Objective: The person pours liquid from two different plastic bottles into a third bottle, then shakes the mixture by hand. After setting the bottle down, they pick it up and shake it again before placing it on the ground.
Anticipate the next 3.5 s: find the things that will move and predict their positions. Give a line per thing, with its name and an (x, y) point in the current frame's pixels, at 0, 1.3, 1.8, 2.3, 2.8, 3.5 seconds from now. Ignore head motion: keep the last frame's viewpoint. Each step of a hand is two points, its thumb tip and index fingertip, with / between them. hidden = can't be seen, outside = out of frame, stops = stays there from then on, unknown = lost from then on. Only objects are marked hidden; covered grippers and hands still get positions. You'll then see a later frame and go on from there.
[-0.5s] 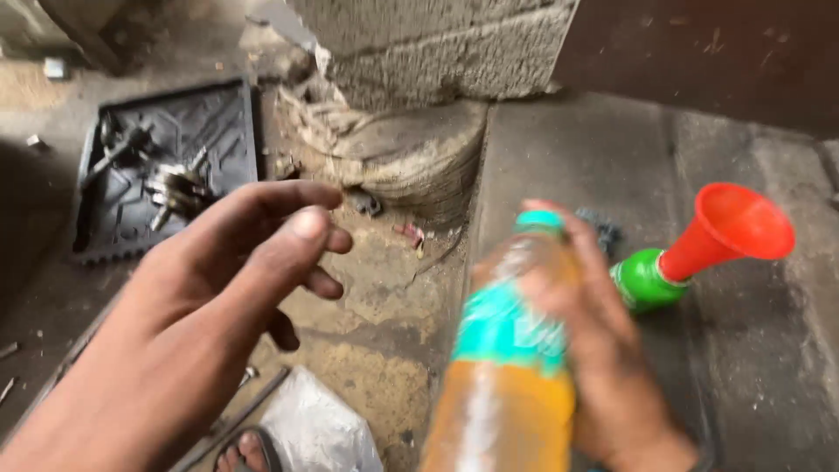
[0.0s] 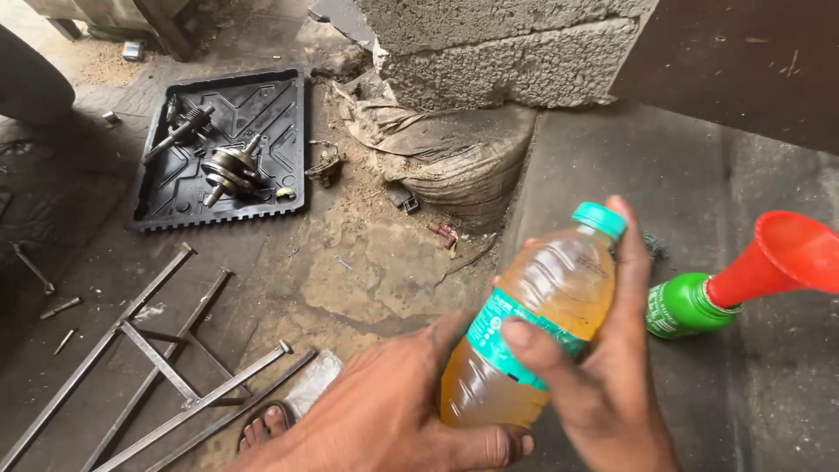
clear plastic bottle of amber liquid with teal cap and label: (530, 328) (547, 342) (536, 336) (560, 320) (477, 276) (349, 263)
left hand: (513, 452)/(499, 333) outside/(506, 372) (454, 438)/(446, 322) (322, 356)/(279, 205) outside unknown
right hand: (516, 327)/(612, 203) (569, 345)/(581, 214) (487, 391)/(524, 284) (557, 343)/(564, 266) (454, 318)/(460, 245) (339, 299)/(341, 256)

